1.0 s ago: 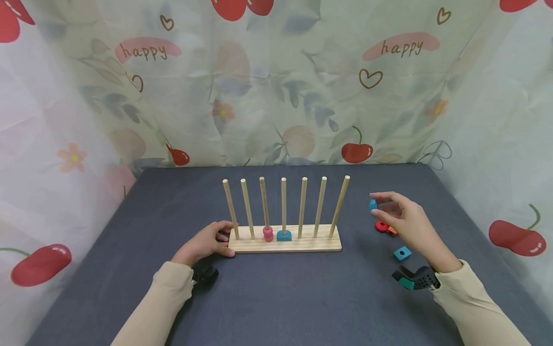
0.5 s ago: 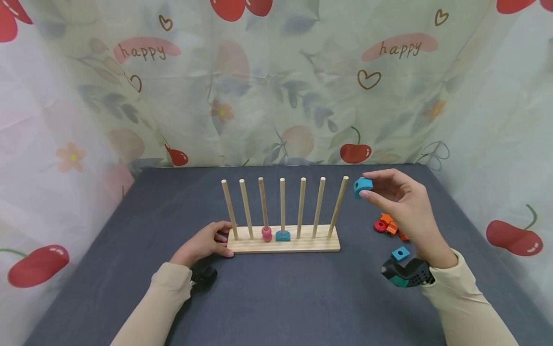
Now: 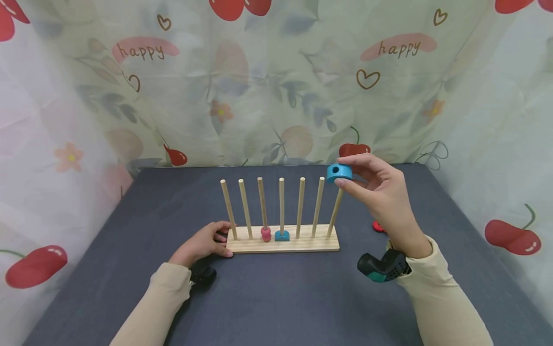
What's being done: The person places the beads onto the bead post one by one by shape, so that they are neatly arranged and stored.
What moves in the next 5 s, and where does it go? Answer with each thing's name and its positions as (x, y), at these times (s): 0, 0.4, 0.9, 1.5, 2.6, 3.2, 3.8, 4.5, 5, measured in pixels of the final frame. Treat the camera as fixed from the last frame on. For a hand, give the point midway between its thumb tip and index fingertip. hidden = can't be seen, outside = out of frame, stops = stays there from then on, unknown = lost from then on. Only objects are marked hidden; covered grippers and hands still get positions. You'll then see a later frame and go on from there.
light blue rectangular bead: (339, 173) (306, 165) (286, 171) (282, 177) (281, 198) (282, 224) (282, 231) stops
right hand: (337, 171) (308, 166) (285, 171) (282, 177) (283, 196) (283, 221) (283, 227) stops

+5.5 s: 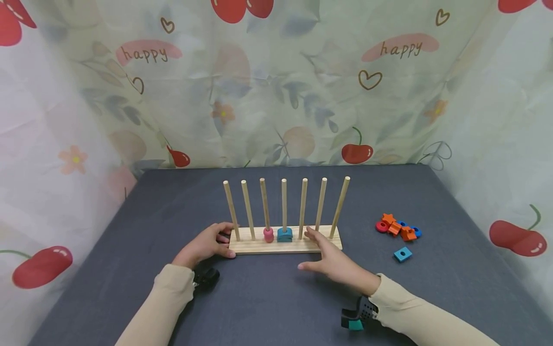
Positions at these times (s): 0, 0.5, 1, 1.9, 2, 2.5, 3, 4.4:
light blue rectangular bead: (403, 255) (403, 255) (403, 255) (403, 255) (403, 255) (401, 252) (368, 240) (310, 190)
right hand: (302, 242) (330, 239) (369, 234) (389, 251) (390, 251) (388, 251) (359, 237) (307, 188)

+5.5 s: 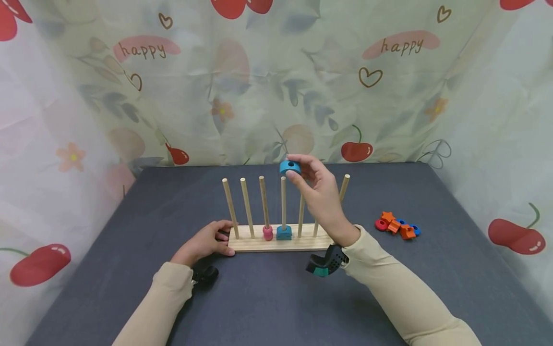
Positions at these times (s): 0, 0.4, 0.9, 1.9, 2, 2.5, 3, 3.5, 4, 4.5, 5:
light blue rectangular bead: (289, 167) (283, 175) (283, 183) (283, 220) (283, 222) (284, 226) stops
right hand: (288, 167) (283, 173) (282, 182) (283, 217) (283, 219) (284, 224) (284, 225) (285, 225) (299, 238) (328, 252) (373, 220)

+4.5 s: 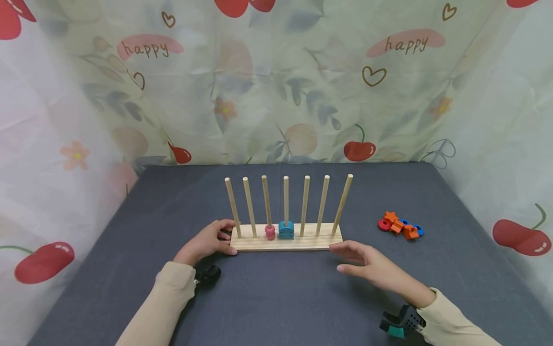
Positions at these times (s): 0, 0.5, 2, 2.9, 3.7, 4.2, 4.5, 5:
red round bead: (385, 225) (385, 225) (384, 224) (376, 211) (356, 156) (319, 166) (310, 169) (306, 178)
right hand: (331, 252) (376, 220) (376, 223) (369, 212) (352, 160) (318, 167) (310, 171) (305, 177)

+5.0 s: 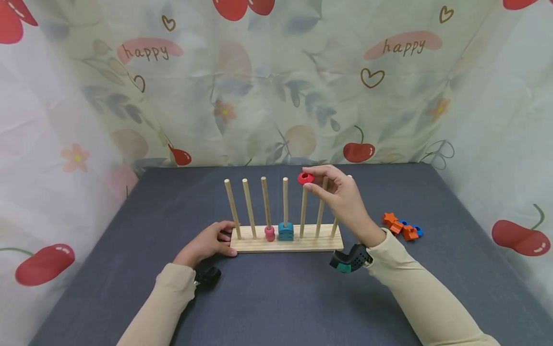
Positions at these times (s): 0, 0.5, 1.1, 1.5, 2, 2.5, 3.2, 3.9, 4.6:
red round bead: (305, 179) (304, 193) (303, 219) (301, 229) (301, 233) stops
right hand: (304, 178) (305, 190) (302, 215) (301, 226) (301, 227) (302, 229) (301, 230) (301, 229) (329, 230)

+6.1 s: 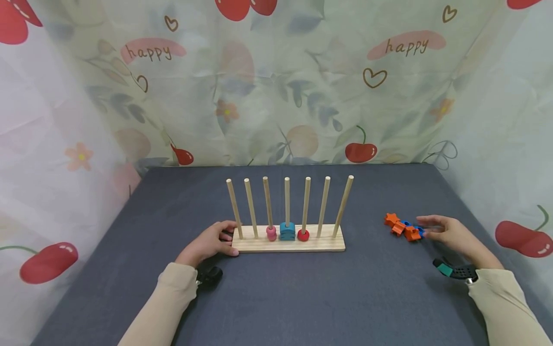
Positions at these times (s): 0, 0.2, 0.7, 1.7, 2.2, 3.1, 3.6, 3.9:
dark blue round bead: (421, 232) (421, 232) (419, 228) (397, 184) (378, 176) (322, 176) (312, 175) (307, 177)
right hand: (413, 225) (411, 228) (410, 227) (389, 184) (370, 177) (320, 177) (310, 177) (305, 177)

